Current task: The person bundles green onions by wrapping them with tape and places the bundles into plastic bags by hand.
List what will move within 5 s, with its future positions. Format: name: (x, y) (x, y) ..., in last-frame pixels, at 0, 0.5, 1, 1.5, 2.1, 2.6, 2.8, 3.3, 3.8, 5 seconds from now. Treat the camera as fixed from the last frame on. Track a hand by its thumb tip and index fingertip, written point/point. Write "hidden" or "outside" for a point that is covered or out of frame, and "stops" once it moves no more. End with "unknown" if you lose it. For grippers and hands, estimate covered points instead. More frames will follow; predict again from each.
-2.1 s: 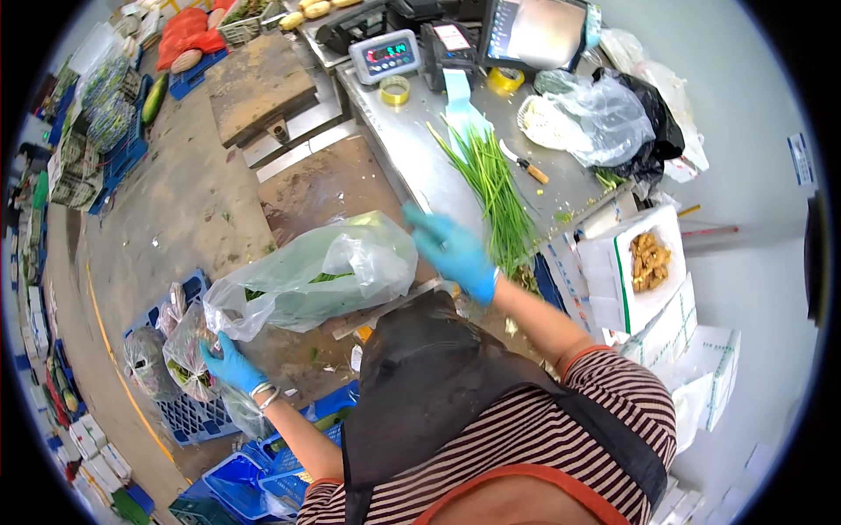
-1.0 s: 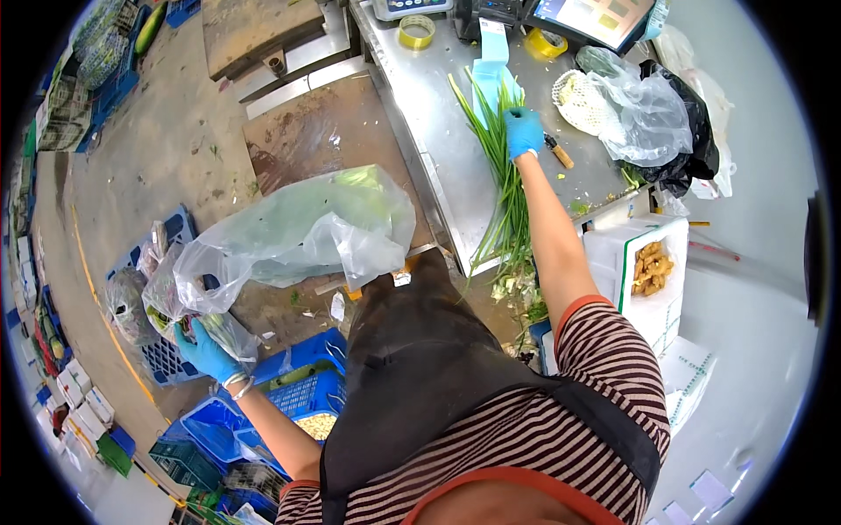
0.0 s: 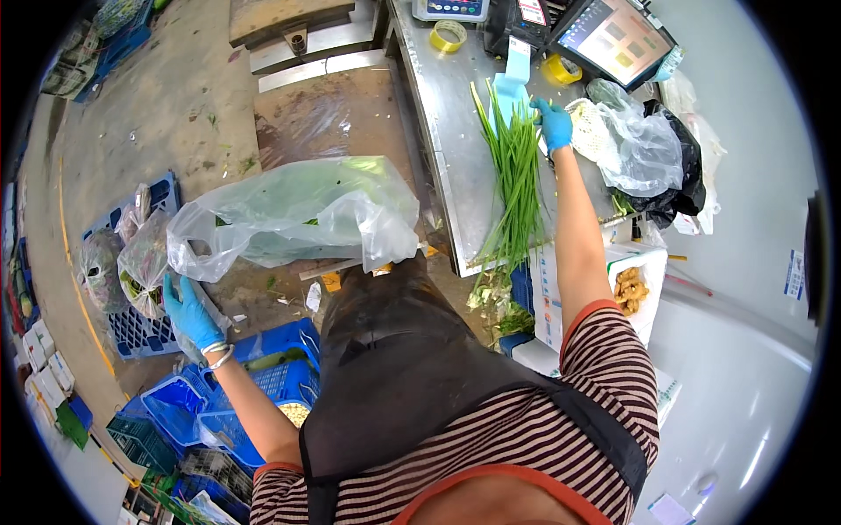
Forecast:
large translucent plastic bag of greens: (300, 217) (300, 217) (301, 219) (285, 239) (303, 223) (303, 223) (310, 226) (280, 241) (300, 237) (327, 209)
small handful of green onions: (536, 164) (528, 154) (394, 192) (283, 248) hidden hidden hidden hidden hidden hidden
left hand: (183, 279)/(169, 276) (193, 295)/(176, 292) (189, 210)/(198, 200) (177, 282)/(177, 255) (154, 273)/(137, 273) (192, 242)/(141, 240) (200, 259)/(206, 254) (272, 256)/(253, 222) (264, 274)/(270, 280) (281, 240)/(279, 233)
right hand: (538, 100)/(532, 106) (521, 96)/(521, 100) (408, 5)/(376, 3) (296, 208)/(289, 211) (257, 338)/(217, 287) (419, 220)/(434, 174) (434, 210)/(424, 212) (247, 265)/(236, 246) (311, 191)/(313, 185) (299, 181)/(298, 181)

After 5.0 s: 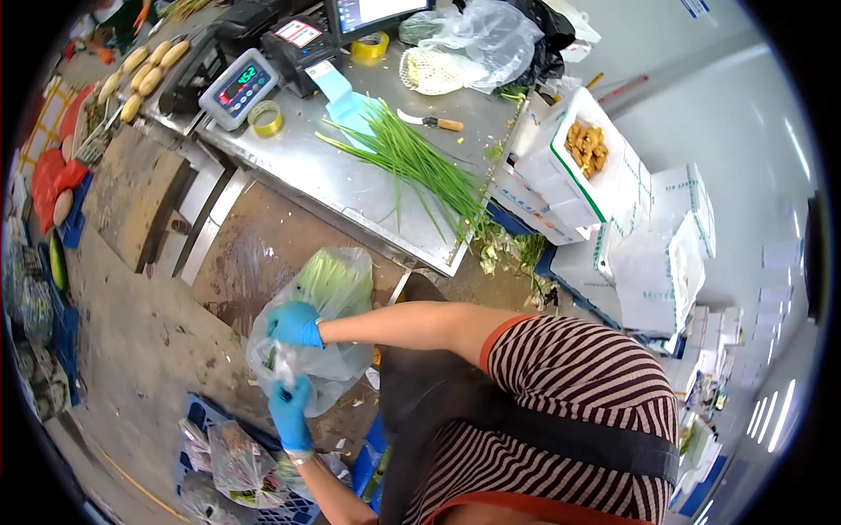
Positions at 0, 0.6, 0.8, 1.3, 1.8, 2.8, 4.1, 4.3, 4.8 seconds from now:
left hand: (304, 385)/(298, 381) (294, 417)/(271, 421) (311, 399)/(285, 405) (431, 321)/(404, 318) (410, 387)/(387, 396) (327, 139)/(309, 144) (407, 326)/(396, 324) (448, 372)/(439, 369) (488, 430)/(482, 428)
right hand: (274, 332)/(274, 331) (351, 355)/(323, 329) (402, 350)/(378, 330) (483, 260)/(472, 259) (439, 291)/(425, 289) (372, 98)/(359, 104) (290, 252)/(288, 250) (306, 271)/(303, 265) (292, 270)/(280, 243)

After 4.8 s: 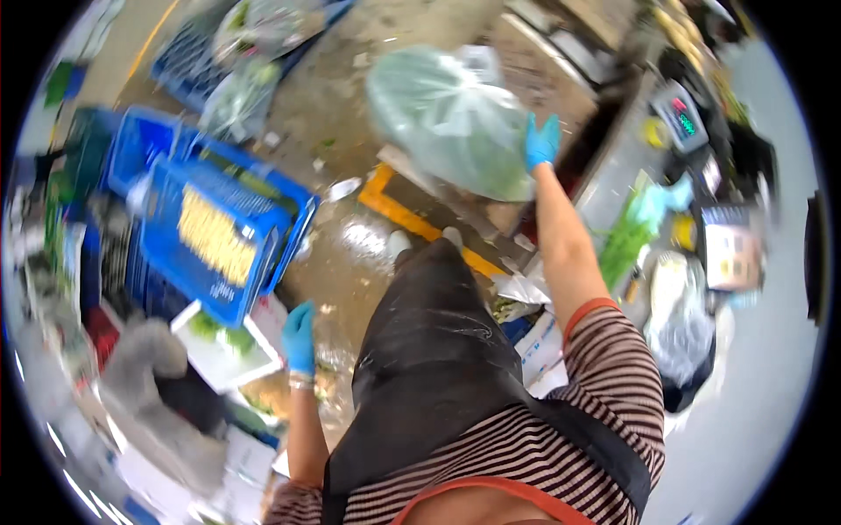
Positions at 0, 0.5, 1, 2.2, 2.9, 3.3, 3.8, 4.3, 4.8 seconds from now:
large translucent plastic bag of greens: (449, 121) (456, 120) (438, 112) (433, 97) (266, 91) (223, 85) (208, 46) (164, 57) (170, 81)
small white label sticker: hidden hidden hidden hidden hidden (242, 20) outside hidden hidden
left hand: (310, 316)/(312, 308) (331, 314)/(328, 303) (389, 369)/(390, 366) (287, 269)/(294, 269) (250, 251)/(252, 244) (254, 260)/(256, 255) (223, 198)/(230, 196) (218, 161)/(224, 162) (254, 149)/(259, 150)
right hand: (529, 123)/(551, 119) (522, 124)/(535, 118) (445, 127)/(449, 116) (465, 106)/(467, 98) (288, 119)/(292, 115) (246, 103)/(248, 108) (209, 52)/(212, 55) (159, 36)/(157, 40) (172, 71)/(171, 73)

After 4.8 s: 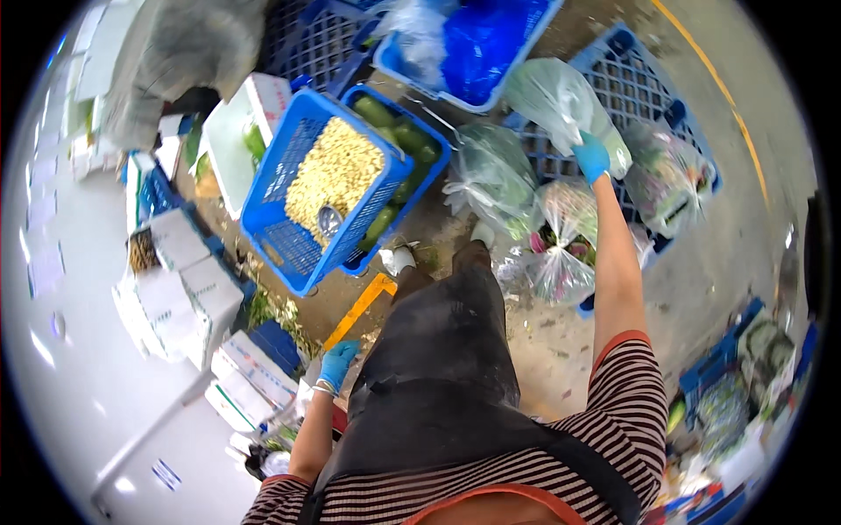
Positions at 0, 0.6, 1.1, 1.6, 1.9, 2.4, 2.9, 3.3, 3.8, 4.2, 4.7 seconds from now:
left hand: (351, 351)/(354, 346) (365, 333)/(368, 327) (343, 356)/(344, 349) (340, 394)/(339, 389) (343, 396)/(344, 392) (318, 417)/(322, 415) (345, 449)/(357, 445) (329, 447)/(331, 439) (336, 441)/(345, 441) (335, 446)/(343, 438) (309, 411)/(309, 407)
right hand: (564, 143)/(568, 130) (490, 265)/(487, 259) (468, 233)/(467, 222) (331, 280)/(334, 275) (300, 281)/(306, 279) (255, 292)/(258, 291) (287, 434)/(291, 431) (327, 442)/(330, 442) (303, 439)/(309, 436) (279, 428)/(283, 426) (278, 427)/(283, 425)

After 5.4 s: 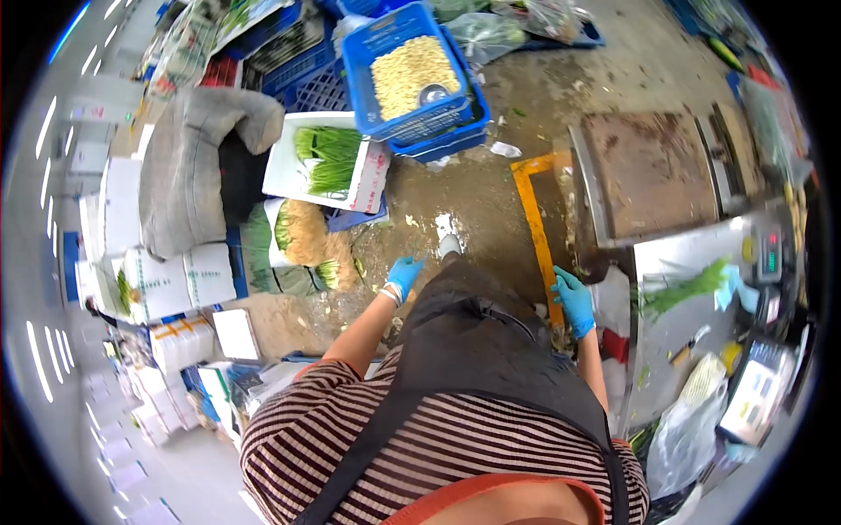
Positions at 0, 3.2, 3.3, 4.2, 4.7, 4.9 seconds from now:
grey quilted blanket: (191, 157) hidden hidden (170, 114) (186, 122) (186, 122)
large tied bundle of green onions: (330, 157) (312, 158) (315, 161) (237, 127) (244, 159) (244, 172)
black plastic tie strip: hidden (316, 155) (319, 159) (263, 113) (262, 149) (277, 147)
right hand: (556, 279)/(554, 269) (324, 147)/(320, 149) (325, 150)/(325, 152) (255, 146)/(263, 141) (254, 204)/(266, 195) (253, 216)/(271, 207)

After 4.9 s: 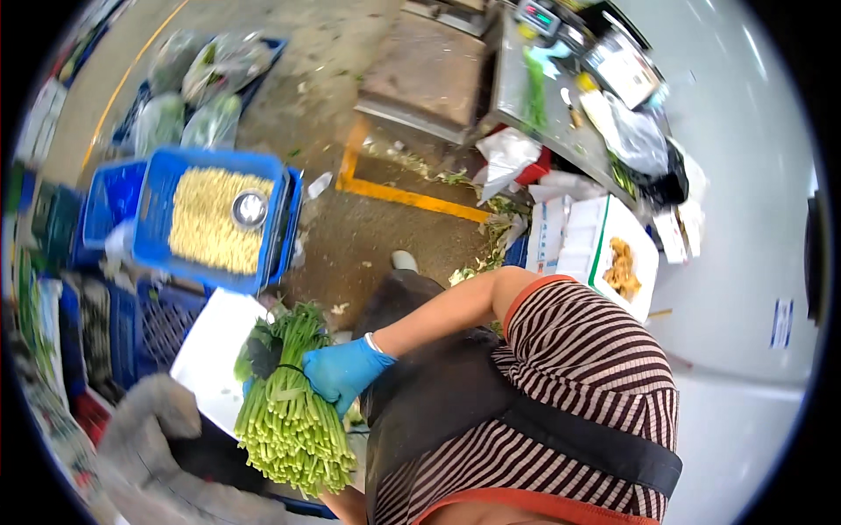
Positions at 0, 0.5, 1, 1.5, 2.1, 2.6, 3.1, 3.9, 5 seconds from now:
large tied bundle of green onions: (292, 400) (542, 153) (636, 113) (600, 103) (597, 112) stops
black plastic tie strip: (265, 352) (540, 125) (643, 114) (606, 101) (595, 97) (597, 91) (604, 98) (604, 97) (620, 75)
right hand: (341, 416)/(338, 391) (553, 208)/(558, 198) (630, 102)/(639, 118) (582, 76)/(586, 88) (608, 106)/(606, 103) (593, 103)/(592, 108) (614, 100)/(611, 106) (617, 103)/(615, 101) (613, 97)/(624, 85)

